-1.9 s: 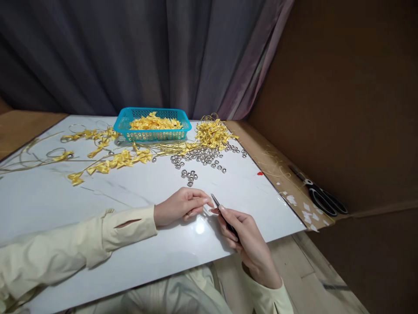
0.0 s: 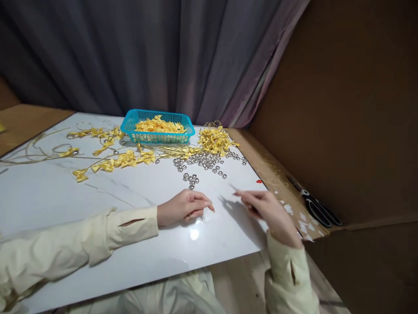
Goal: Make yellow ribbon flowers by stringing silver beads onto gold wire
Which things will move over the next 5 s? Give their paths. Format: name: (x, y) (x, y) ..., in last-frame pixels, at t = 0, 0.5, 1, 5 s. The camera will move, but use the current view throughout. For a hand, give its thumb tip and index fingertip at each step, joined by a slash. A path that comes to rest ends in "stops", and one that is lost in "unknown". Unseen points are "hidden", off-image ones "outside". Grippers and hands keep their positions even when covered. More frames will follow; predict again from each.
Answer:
small black thread snips: (247, 201) (228, 219) (223, 220) (255, 162)
left hand: (215, 203)/(214, 213) (214, 203)/(213, 212) (213, 204)/(214, 213) outside
right hand: (239, 189)/(245, 204) (224, 207)/(220, 222) (219, 209)/(222, 227) unknown

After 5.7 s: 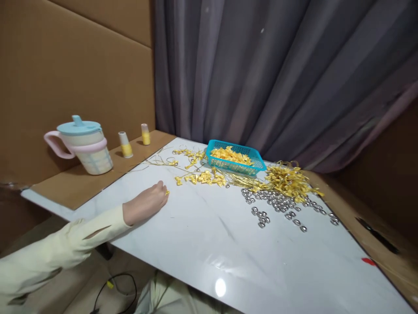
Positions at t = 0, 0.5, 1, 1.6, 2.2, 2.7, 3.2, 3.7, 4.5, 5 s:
yellow ribbon bow: (167, 193) (231, 217) (236, 224) (237, 217) (238, 219) (238, 211) (238, 212) (238, 214) (237, 214) (237, 209)
left hand: (167, 195)/(165, 199) (230, 217)/(232, 218) (238, 218)/(237, 219) (239, 217)/(231, 225) (238, 221)/(233, 229) (238, 212)/(234, 223) stops

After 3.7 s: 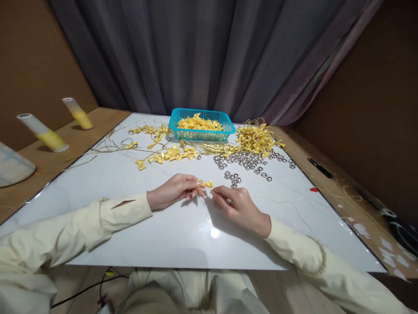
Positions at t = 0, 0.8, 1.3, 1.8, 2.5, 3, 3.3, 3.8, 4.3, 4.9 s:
yellow ribbon bow: (206, 184) (205, 185) (204, 180) (207, 181) (211, 185) (211, 181) (208, 184) (214, 193) (213, 195) (211, 187)
needle with yellow thread: (212, 190) (211, 191) (207, 186) (206, 183) hidden hidden hidden hidden hidden hidden
left hand: (205, 183)/(204, 193) (205, 184)/(203, 193) (207, 181)/(203, 193) (208, 183)/(205, 193) (203, 188)/(211, 187) (210, 189)/(214, 181) (209, 185)/(213, 187) (211, 186)/(214, 192) (213, 188)/(213, 200) (210, 183)/(211, 195)
right hand: (216, 194)/(213, 202) (216, 195)/(213, 203) (211, 192)/(210, 200) (210, 189)/(209, 196) (212, 194)/(215, 187) (211, 191)/(214, 195) (213, 190)/(214, 189) (214, 185)/(211, 173) (212, 184)/(213, 173) (216, 171)/(212, 184)

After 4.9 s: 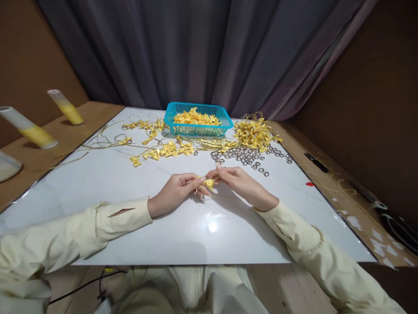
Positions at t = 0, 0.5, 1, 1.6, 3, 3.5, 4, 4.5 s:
yellow ribbon bow: (208, 183) (209, 185) (211, 187) (206, 184) (208, 190) (209, 191) (210, 198) (209, 198)
needle with yellow thread: hidden hidden hidden hidden hidden hidden (275, 135) (307, 143)
left hand: (207, 179)/(208, 191) (209, 182)/(210, 195) (209, 185)/(208, 198) (207, 182)/(211, 190) (207, 188)/(211, 196) (209, 193)/(212, 201) (211, 197)/(213, 204) (210, 198)/(209, 210)
right hand: (213, 167)/(209, 180) (208, 174)/(205, 189) (208, 174)/(203, 184) (206, 171)/(205, 186) (202, 178)/(211, 197) (204, 175)/(212, 195) (287, 121)/(285, 140) (346, 123)/(336, 134)

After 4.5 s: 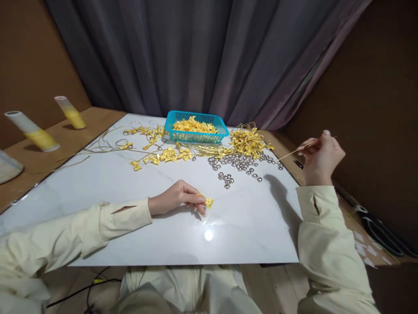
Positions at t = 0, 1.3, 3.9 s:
yellow ribbon bow: (206, 201) (208, 194) (202, 177)
needle with yellow thread: (294, 152) (233, 182) (296, 143)
silver bead: hidden (231, 181) (194, 188)
left hand: (208, 200)/(206, 212) (210, 196)/(211, 205) (200, 176)/(208, 183)
right hand: (325, 135)/(317, 144) (232, 182)/(237, 185) (301, 100)/(288, 114)

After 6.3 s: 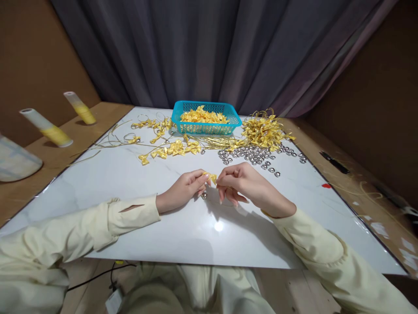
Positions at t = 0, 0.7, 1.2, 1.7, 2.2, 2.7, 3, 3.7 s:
yellow ribbon bow: (210, 177) (209, 179) (209, 177) (214, 181) (215, 180) (215, 181) (215, 182) (216, 184)
needle with yellow thread: (216, 182) hidden hidden hidden hidden hidden hidden (209, 177)
right hand: (220, 184)/(222, 193) (209, 183)/(214, 194) (207, 182)/(214, 189) (215, 166)/(217, 188) (209, 169)/(216, 183) (211, 167)/(217, 185) (211, 170)/(214, 182) (207, 172)/(218, 181)

